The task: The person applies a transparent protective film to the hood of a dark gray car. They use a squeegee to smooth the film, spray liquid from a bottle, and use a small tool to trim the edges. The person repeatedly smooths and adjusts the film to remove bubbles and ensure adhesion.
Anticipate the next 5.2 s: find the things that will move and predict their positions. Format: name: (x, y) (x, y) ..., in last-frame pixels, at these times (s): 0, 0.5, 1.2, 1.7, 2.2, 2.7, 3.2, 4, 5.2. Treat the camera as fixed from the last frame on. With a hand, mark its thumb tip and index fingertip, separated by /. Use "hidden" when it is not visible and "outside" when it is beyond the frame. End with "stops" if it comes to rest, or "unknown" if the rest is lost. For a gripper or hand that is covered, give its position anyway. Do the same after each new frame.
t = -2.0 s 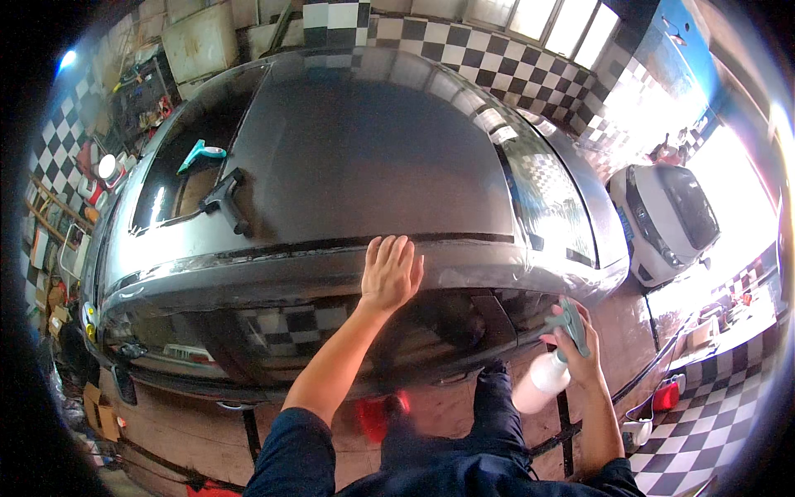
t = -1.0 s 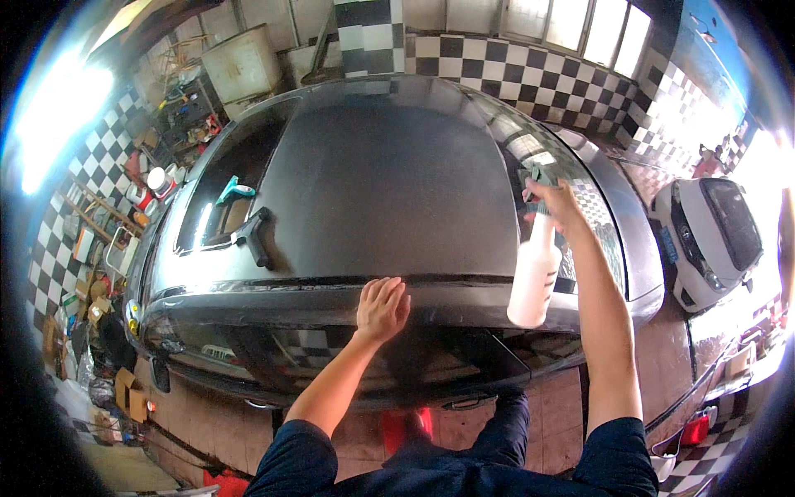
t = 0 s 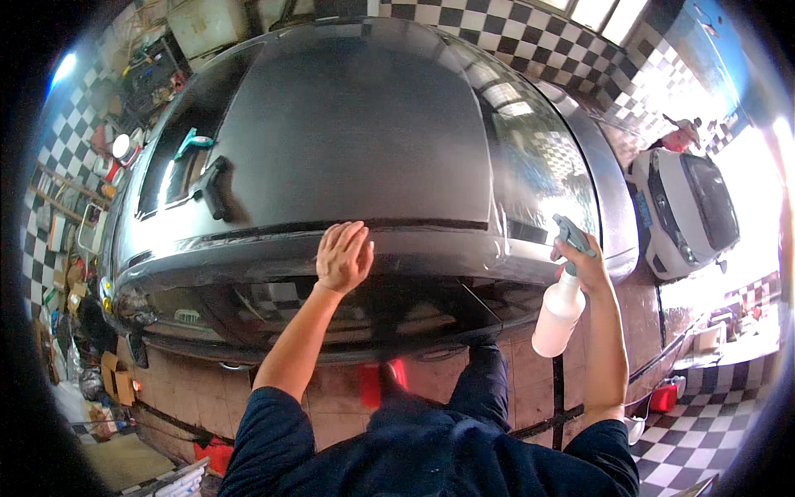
white spray bottle with gray trigger: (562, 306) (579, 292) (382, 291) (116, 197) (147, 177) stops
black handled squeegee: (211, 185) (211, 185) (211, 185) (211, 185) (211, 185) (236, 168) (506, 213) (461, 156) (475, 150)
left hand: (368, 242)/(365, 229) (360, 242)/(359, 229) (431, 311)/(372, 242) (144, 189)/(119, 199) (166, 165)/(143, 180) (170, 185)/(147, 197) (226, 207)/(216, 201) (233, 208)/(227, 203) (232, 207)/(226, 202)
right hand: (556, 240)/(554, 235) (593, 237)/(589, 229) (383, 223)/(376, 155) (458, 263)/(461, 239) (324, 225)/(325, 201) (248, 170)/(232, 156) (521, 218)/(489, 200) (488, 159)/(451, 154) (500, 148)/(471, 146)

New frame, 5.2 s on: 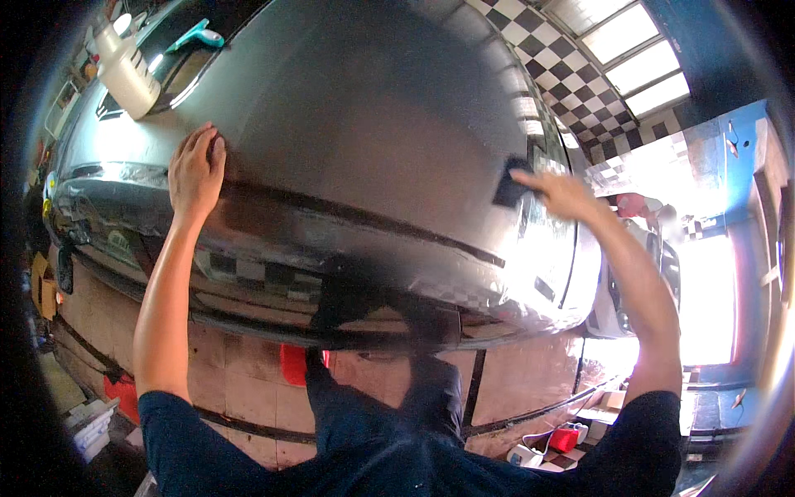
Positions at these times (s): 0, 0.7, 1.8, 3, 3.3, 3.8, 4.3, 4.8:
black handled squeegee: (522, 184) (411, 64) (488, 153) (552, 255) (505, 139) (552, 261) (528, 267) (547, 144)
left hand: (221, 139)/(215, 129) (211, 151)/(210, 140) (216, 144)/(212, 131) (194, 155)/(189, 135) (194, 150)/(188, 130) (205, 148)/(195, 129) (211, 147)/(204, 130) (212, 150)/(207, 133)
right hand: (545, 194)/(518, 178) (402, 63)/(400, 59) (480, 164)/(475, 144) (551, 252)/(550, 235) (506, 149)/(507, 133) (546, 259)/(547, 249) (522, 264)/(528, 255) (534, 133)/(532, 129)

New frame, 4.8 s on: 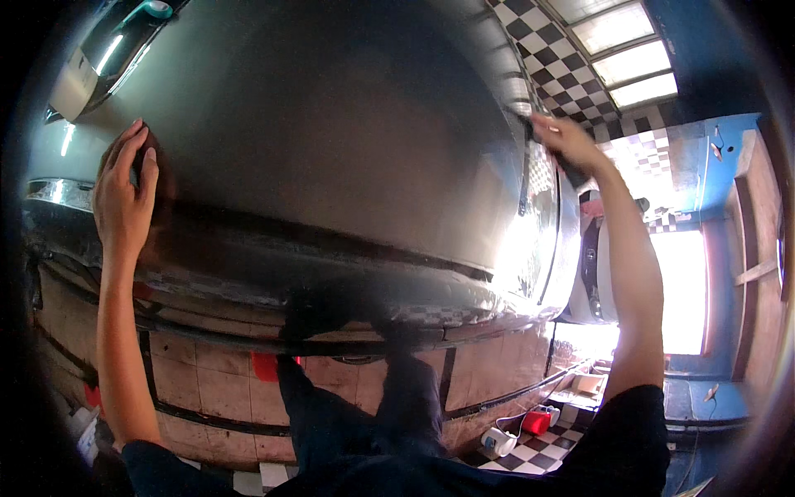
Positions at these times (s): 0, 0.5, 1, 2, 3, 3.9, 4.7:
black handled squeegee: (544, 137) (463, 127) (496, 102) (435, 57) (438, 142) (508, 141) (429, 95)
left hand: (142, 154)/(138, 131) (143, 160)/(138, 138) (152, 148)/(145, 127) (163, 150)/(154, 130) (151, 157)/(146, 136) (152, 152)/(149, 133) (148, 150)/(148, 130)
right hand: (532, 125)/(527, 118) (437, 108)/(444, 123) (472, 78)/(485, 107) (416, 44)/(430, 51) (433, 137)/(436, 128) (498, 137)/(496, 126) (425, 88)/(419, 77)

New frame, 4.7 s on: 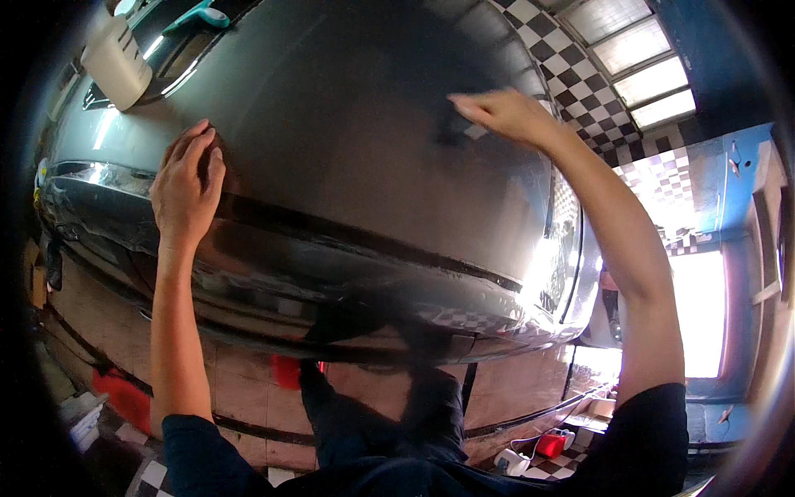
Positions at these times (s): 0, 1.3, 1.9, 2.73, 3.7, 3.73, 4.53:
black handled squeegee: (471, 122) (485, 88) (473, 52) (478, 126) (381, 45) (387, 45) (430, 35)
left hand: (213, 148)/(210, 131) (289, 231)/(288, 225) (278, 220)/(276, 187) (262, 215)/(264, 187) (272, 229)/(266, 192) (266, 237)/(259, 199) (263, 236)/(255, 198)
right hand: (467, 116)/(461, 106) (481, 73)/(488, 79) (473, 45)/(472, 40) (498, 113)/(488, 101) (398, 30)/(389, 24) (401, 33)/(392, 28) (441, 24)/(432, 15)

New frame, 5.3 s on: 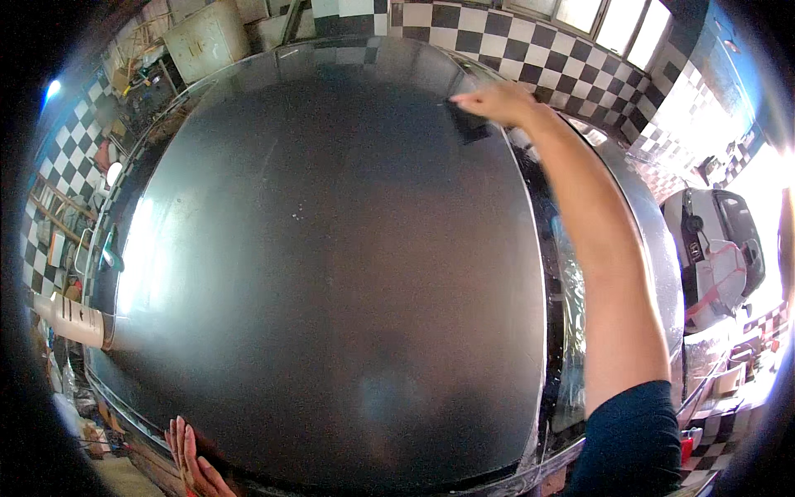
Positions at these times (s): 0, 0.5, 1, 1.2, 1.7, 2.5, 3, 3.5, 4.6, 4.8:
black handled squeegee: (473, 118) (576, 175) (298, 186) (546, 259) (207, 154) (379, 231) (282, 294) (364, 138) (416, 344) (557, 392)
left hand: (199, 456)/(187, 426) (217, 452)/(198, 422) (224, 448)/(203, 420) (233, 445)/(211, 418) (238, 445)/(212, 417) (241, 438)/(216, 412) (239, 436)/(213, 413) (237, 440)/(212, 413) (210, 423)/(199, 402) (211, 424)/(200, 403)
right hand: (473, 105)/(480, 101) (569, 160)/(577, 157) (285, 179)/(293, 164) (553, 259)/(562, 245) (194, 149)/(218, 134) (358, 231)/(379, 197) (261, 292)/(286, 269) (327, 139)/(348, 123) (417, 344)/(410, 309) (555, 392)/(550, 363)

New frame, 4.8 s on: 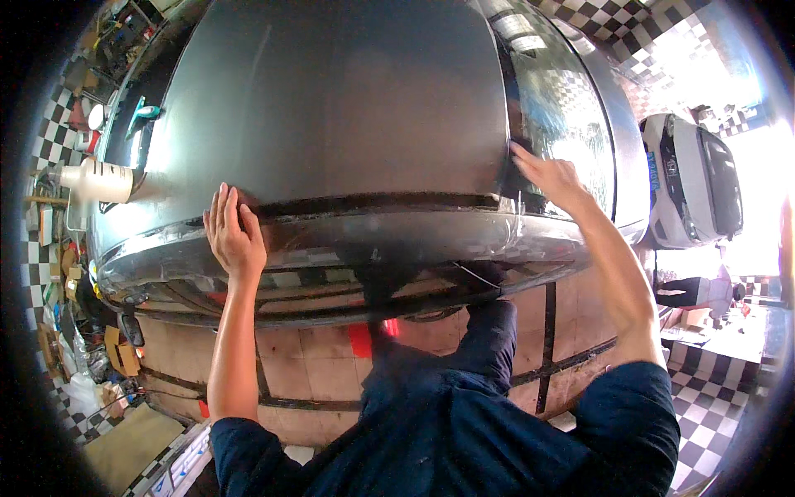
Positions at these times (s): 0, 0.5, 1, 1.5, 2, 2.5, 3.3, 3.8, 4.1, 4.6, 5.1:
black handled squeegee: (523, 173) (402, 155) (528, 167) (583, 307) (547, 356) (542, 372) (508, 306) (417, 348) (405, 351) (411, 345) (494, 295)
left hand: (241, 206)/(234, 188) (233, 202)/(228, 184) (230, 201)/(223, 187) (237, 203)/(231, 189) (279, 188)/(263, 171) (458, 279)/(458, 246) (354, 348)/(351, 347) (396, 351)/(408, 348) (390, 354)/(400, 350) (380, 343)/(395, 349) (375, 337)/(376, 332)
right hand: (521, 168)/(515, 150) (404, 161)/(394, 135) (529, 167)/(524, 150) (587, 296)/(590, 289) (558, 339)/(554, 336) (553, 356)/(544, 359) (496, 313)/(515, 275) (424, 365)/(416, 317) (414, 376)/(412, 324) (426, 366)/(435, 338) (486, 327)/(494, 307)

